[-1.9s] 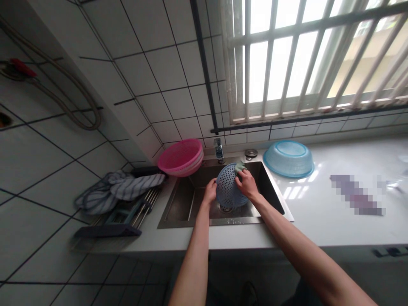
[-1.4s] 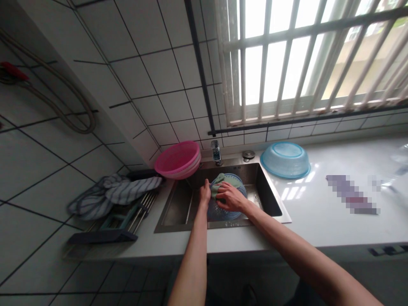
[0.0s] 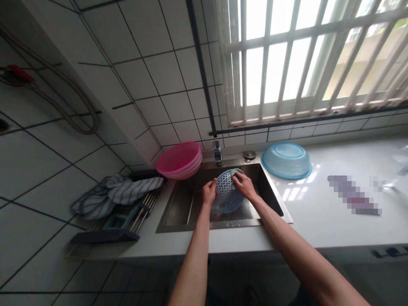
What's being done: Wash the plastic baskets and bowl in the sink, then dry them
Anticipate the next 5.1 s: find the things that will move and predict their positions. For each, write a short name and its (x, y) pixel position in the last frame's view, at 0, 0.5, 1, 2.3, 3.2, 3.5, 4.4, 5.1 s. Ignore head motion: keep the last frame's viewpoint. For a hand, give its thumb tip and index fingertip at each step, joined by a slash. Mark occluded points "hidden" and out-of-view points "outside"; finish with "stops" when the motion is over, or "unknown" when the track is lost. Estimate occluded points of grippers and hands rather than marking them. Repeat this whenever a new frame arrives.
green dishcloth: (235, 173) (234, 174) (233, 173) (229, 181) (225, 180) (230, 175) (223, 178) (239, 171)
left hand: (217, 178)/(217, 188) (217, 181)/(220, 179) (213, 176)/(215, 189) (214, 178)/(216, 190) (209, 177)/(216, 189) (210, 177)/(213, 189) (210, 177)/(211, 190) (216, 179)/(219, 187)
right hand: (233, 177)/(232, 176) (228, 185)/(225, 183) (229, 181)/(227, 180) (229, 181)/(226, 180) (225, 185)/(223, 184) (230, 182)/(226, 180) (223, 187)/(220, 186) (238, 174)/(234, 174)

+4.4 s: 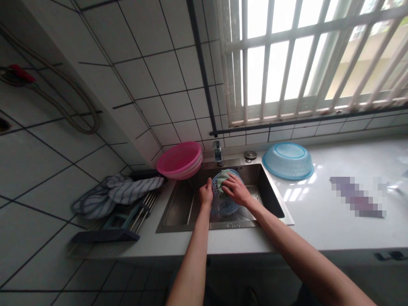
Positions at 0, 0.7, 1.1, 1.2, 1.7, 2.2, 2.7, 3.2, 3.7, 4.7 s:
lavender-blue perforated plastic basket: (226, 193) (230, 189) (228, 197) (227, 196) (227, 194) (229, 193) (229, 192) (232, 183) (228, 192) (227, 192)
green dishcloth: (224, 178) (240, 171) (223, 180) (221, 181) (220, 178) (219, 182) (219, 182) (237, 171) (225, 182) (232, 175)
left hand: (210, 177)/(212, 190) (217, 179)/(219, 187) (210, 181)/(214, 182) (211, 179)/(215, 190) (213, 177)/(216, 189) (213, 178)/(215, 188) (212, 177)/(215, 187) (215, 179)/(220, 186) (215, 180)/(216, 176) (212, 177)/(214, 188)
right hand: (224, 188)/(221, 186) (238, 174)/(235, 175) (221, 192)/(219, 193) (219, 195)/(217, 195) (220, 195)/(213, 192) (219, 197)/(213, 197) (219, 196)/(211, 193) (242, 172)/(241, 165) (225, 187)/(225, 176) (230, 181)/(227, 175)

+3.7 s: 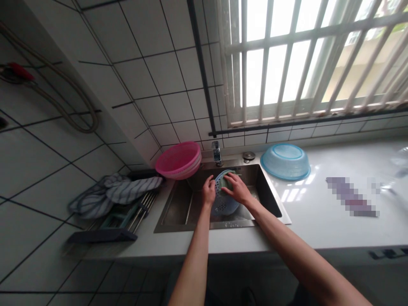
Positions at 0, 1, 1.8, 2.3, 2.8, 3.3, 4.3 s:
green dishcloth: (223, 183) (230, 175) (216, 178) (237, 178) (222, 180) (224, 176) (231, 180)
left hand: (214, 180)/(214, 177) (210, 178)/(212, 189) (212, 178)/(214, 186) (220, 186)/(221, 181) (215, 176)/(218, 189) (215, 180)/(218, 182) (219, 186)/(220, 180)
right hand: (223, 187)/(223, 176) (228, 181)/(225, 175) (220, 191)/(214, 188) (237, 178)/(235, 173) (218, 197)/(210, 194) (223, 190)/(216, 187) (230, 182)/(227, 175)

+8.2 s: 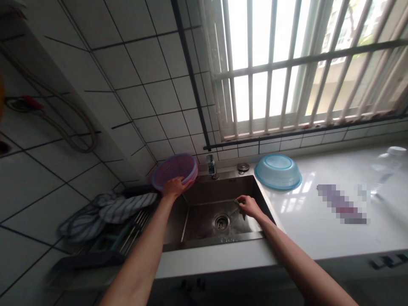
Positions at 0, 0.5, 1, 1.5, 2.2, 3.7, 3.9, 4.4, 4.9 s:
translucent light blue plastic bowl: (278, 172) (278, 172) (270, 179) (231, 202) (224, 202) (221, 209) (221, 206) (231, 214) (221, 209)
left hand: (192, 181)/(185, 181) (208, 205)/(210, 206) (206, 204)/(208, 204) (204, 203)/(206, 203) (200, 177)/(199, 167) (211, 199)/(210, 189) (205, 197)/(206, 190) (209, 200)/(212, 194) (205, 201)/(206, 195)
right hand: (241, 204)/(237, 201) (256, 187)/(256, 185) (263, 194)/(263, 195) (247, 191)/(249, 192) (240, 190)/(242, 192) (233, 194)/(230, 188) (239, 197)/(239, 194) (239, 195)/(238, 192) (238, 200)/(238, 196)

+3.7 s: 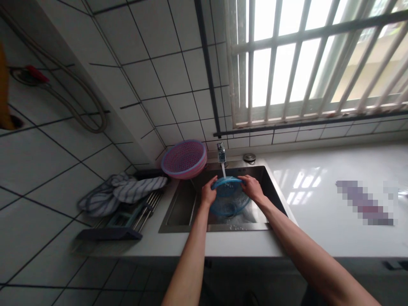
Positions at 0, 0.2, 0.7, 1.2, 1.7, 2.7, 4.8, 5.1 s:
green dishcloth: hidden hidden hidden hidden hidden hidden (237, 192) (247, 176)
translucent light blue plastic bowl: (229, 196) (229, 193) (239, 202) (229, 197) (229, 194) (227, 195) (231, 190) (226, 190)
left hand: (218, 186)/(218, 176) (212, 184)/(214, 177) (217, 187)/(219, 182) (212, 188)/(213, 182) (212, 186)/(214, 178) (209, 185)/(211, 179) (212, 190)/(212, 182) (209, 189)/(208, 184)
right hand: (241, 183)/(238, 176) (247, 186)/(246, 183) (247, 184)/(246, 181) (246, 189)/(245, 185) (246, 187)/(245, 185) (244, 186)/(243, 181) (237, 194)/(238, 195) (245, 178)/(245, 177)

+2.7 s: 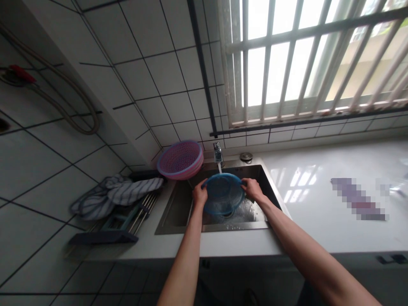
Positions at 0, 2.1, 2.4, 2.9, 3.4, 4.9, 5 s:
green dishcloth: hidden (234, 191) (243, 176) (241, 176) (240, 178) (224, 197) (225, 195)
translucent light blue plastic bowl: (224, 195) (228, 190) (223, 190) (223, 189) (223, 190) hidden (234, 189)
right hand: (241, 186)/(240, 180) (234, 194)/(236, 194) (241, 177)/(242, 177) (239, 172)/(242, 182) (241, 172)/(240, 183) (231, 200)/(228, 196) (228, 199)/(227, 195)

